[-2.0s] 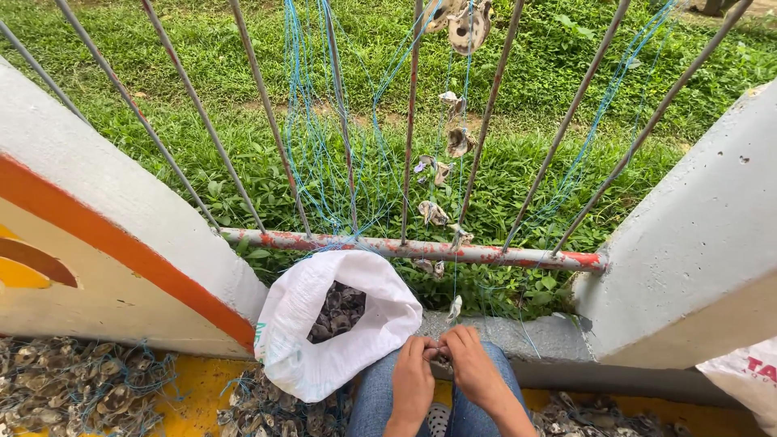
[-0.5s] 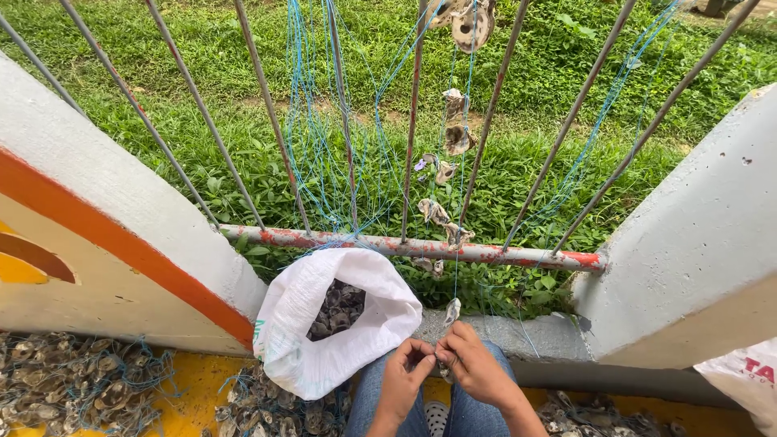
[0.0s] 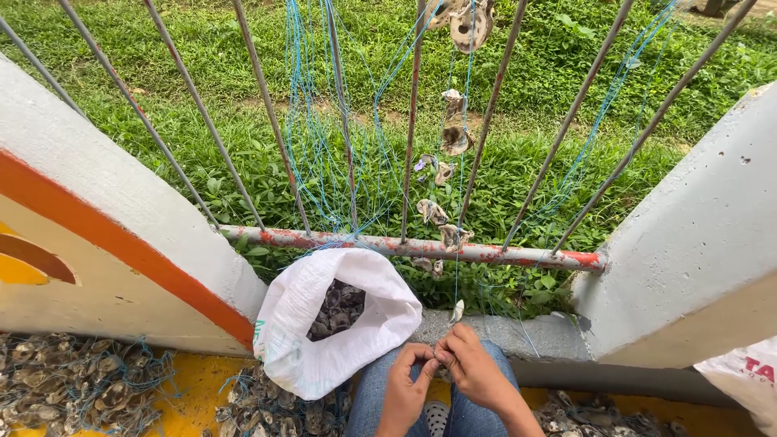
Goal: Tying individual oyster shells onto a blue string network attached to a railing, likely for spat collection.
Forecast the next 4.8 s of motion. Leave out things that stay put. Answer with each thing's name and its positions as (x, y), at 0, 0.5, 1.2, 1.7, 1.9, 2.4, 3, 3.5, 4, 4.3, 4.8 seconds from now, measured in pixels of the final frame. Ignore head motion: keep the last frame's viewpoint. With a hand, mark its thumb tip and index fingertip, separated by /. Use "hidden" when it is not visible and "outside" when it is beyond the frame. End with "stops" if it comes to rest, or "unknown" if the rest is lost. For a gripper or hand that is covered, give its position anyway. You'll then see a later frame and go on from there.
small grey oyster shell: (443, 371) (449, 386) (439, 388) (432, 390) (430, 376) (435, 383) (440, 385) stops
left hand: (437, 360)/(433, 359) (442, 371)/(439, 370) (432, 378)/(431, 376) (421, 375)/(418, 377) (424, 367)/(426, 352) (440, 366)/(443, 365) (439, 372)/(444, 372) (437, 371)/(443, 370) (434, 368)/(433, 370) (431, 363)/(431, 368) (443, 377)/(445, 376)
right hand: (440, 356)/(443, 353) (449, 369)/(451, 362) (437, 381)/(435, 374) (436, 380)/(429, 371) (433, 374)/(436, 367) (449, 377)/(436, 360) (445, 354)/(439, 360) (451, 351)/(443, 353) (447, 360)/(437, 361) stops

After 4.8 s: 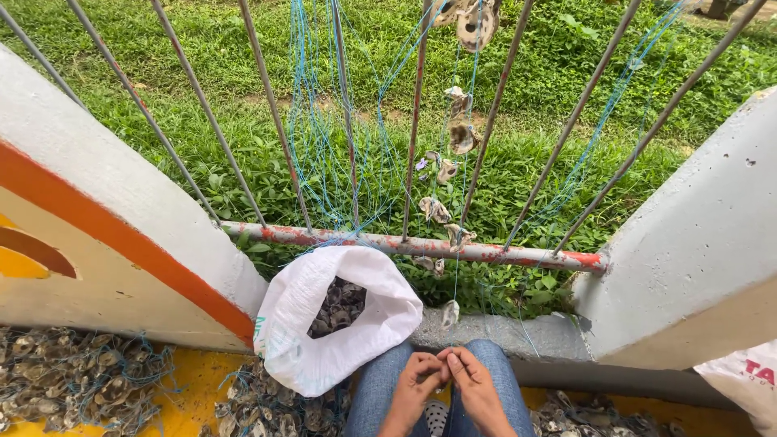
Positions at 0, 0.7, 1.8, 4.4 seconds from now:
blue string strung with oyster shells: (463, 194) (465, 195) (448, 179) (448, 179)
small grey oyster shell: (441, 381) (441, 355) (445, 268) (445, 268)
long blue string: hidden hidden (421, 47) (476, 186)
left hand: (442, 375)/(444, 374) (429, 362)/(425, 347) (410, 87)/(399, 59) (289, 349)/(283, 328)
right hand: (450, 359)/(440, 361) (454, 341)/(448, 344) (468, 112)/(461, 102) (473, 210)/(463, 207)

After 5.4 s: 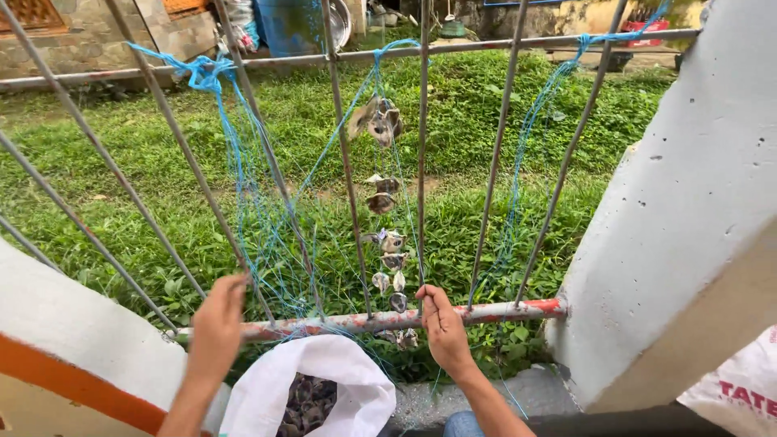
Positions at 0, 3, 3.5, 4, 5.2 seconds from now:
long blue string: (420, 273) (397, 384) (391, 370) (431, 425) (440, 421)
left hand: (239, 289)/(242, 279) (392, 419)/(400, 430) (383, 417)/(395, 425) (314, 408)/(313, 394) (312, 396)/(306, 393)

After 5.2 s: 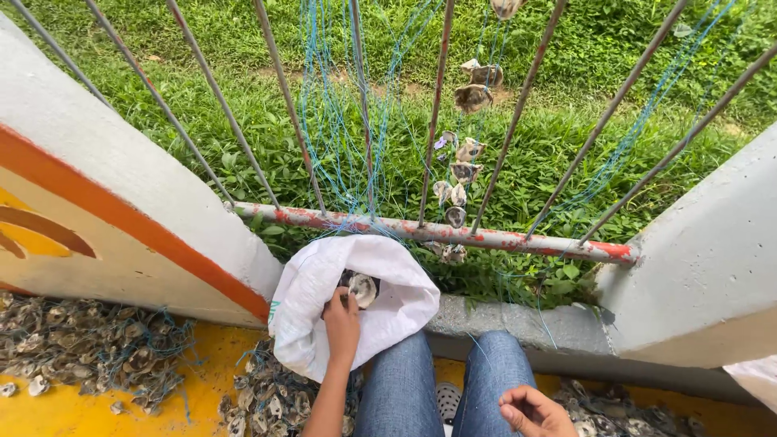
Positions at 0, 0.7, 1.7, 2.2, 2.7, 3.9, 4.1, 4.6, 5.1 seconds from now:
long blue string: (471, 340) (458, 295) (551, 244) (637, 284) (628, 270) (726, 266) (733, 266) (741, 266) (731, 263)
flat pale oyster shell: hidden hidden (427, 317) (448, 337) (452, 339) (467, 339) (467, 338) (467, 340) (468, 344)
left hand: (353, 295)/(348, 291) (356, 288)/(356, 287) (411, 323)/(423, 317) (436, 327)/(448, 322) (437, 340)/(463, 340) (452, 342)/(470, 333) (452, 343)/(469, 331) (450, 344)/(468, 331) (456, 350)/(472, 329)
right hand: (505, 408)/(506, 401) (504, 401)/(501, 392) (482, 327)/(485, 323) (509, 322)/(510, 316) (477, 339)/(479, 331) (497, 336)/(503, 328) (497, 338)/(503, 329) (497, 338)/(505, 330) (502, 333)/(507, 325)

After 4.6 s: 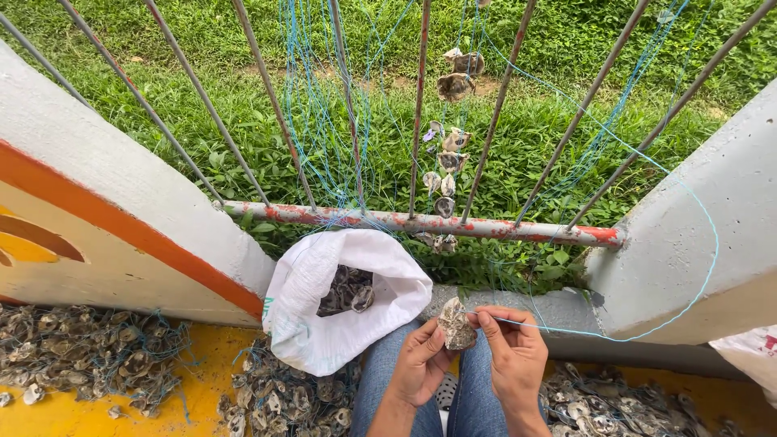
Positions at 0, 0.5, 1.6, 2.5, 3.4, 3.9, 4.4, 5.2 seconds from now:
long blue string: (715, 237) (706, 235) (680, 234) (518, 267) hidden hidden (515, 170) outside
flat pale oyster shell: (456, 324) (457, 328) (459, 330) (463, 373) (452, 236) outside outside outside
left hand: (440, 328)/(457, 315) (446, 334)/(461, 313) (458, 346)/(458, 306) (471, 378)/(473, 364) (450, 237)/(451, 230) outside outside outside
right hand: (485, 320)/(492, 312) (489, 316)/(494, 308) (473, 325)/(477, 317) (487, 371)/(481, 373) unknown

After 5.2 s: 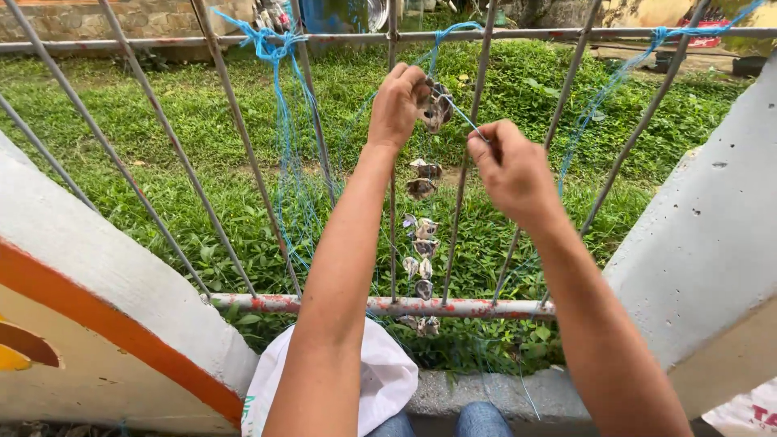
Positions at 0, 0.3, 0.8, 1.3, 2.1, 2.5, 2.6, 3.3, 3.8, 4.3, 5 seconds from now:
long blue string: (474, 127) (477, 80) (439, 69) (438, 74) (489, 168) (474, 238) (461, 244) (448, 263) (447, 287) (440, 325) (428, 361)
left hand: (422, 89)/(425, 83) (425, 81)/(427, 84) (428, 82)/(428, 78) (422, 85)/(429, 74) (419, 88)/(427, 81) (419, 85)/(426, 79) (423, 87)/(427, 81) (439, 79)/(434, 78) (430, 117)/(404, 99) (435, 381)/(446, 391) (422, 402)/(429, 428)
right hand: (468, 148)/(471, 141) (485, 89)/(485, 90) (441, 53)/(441, 56) (431, 58)/(433, 62) (510, 206)/(497, 223) (496, 320)/(479, 311) (478, 335)/(465, 325) (456, 349)/(444, 341) (456, 391)/(443, 377) outside/(447, 434) outside

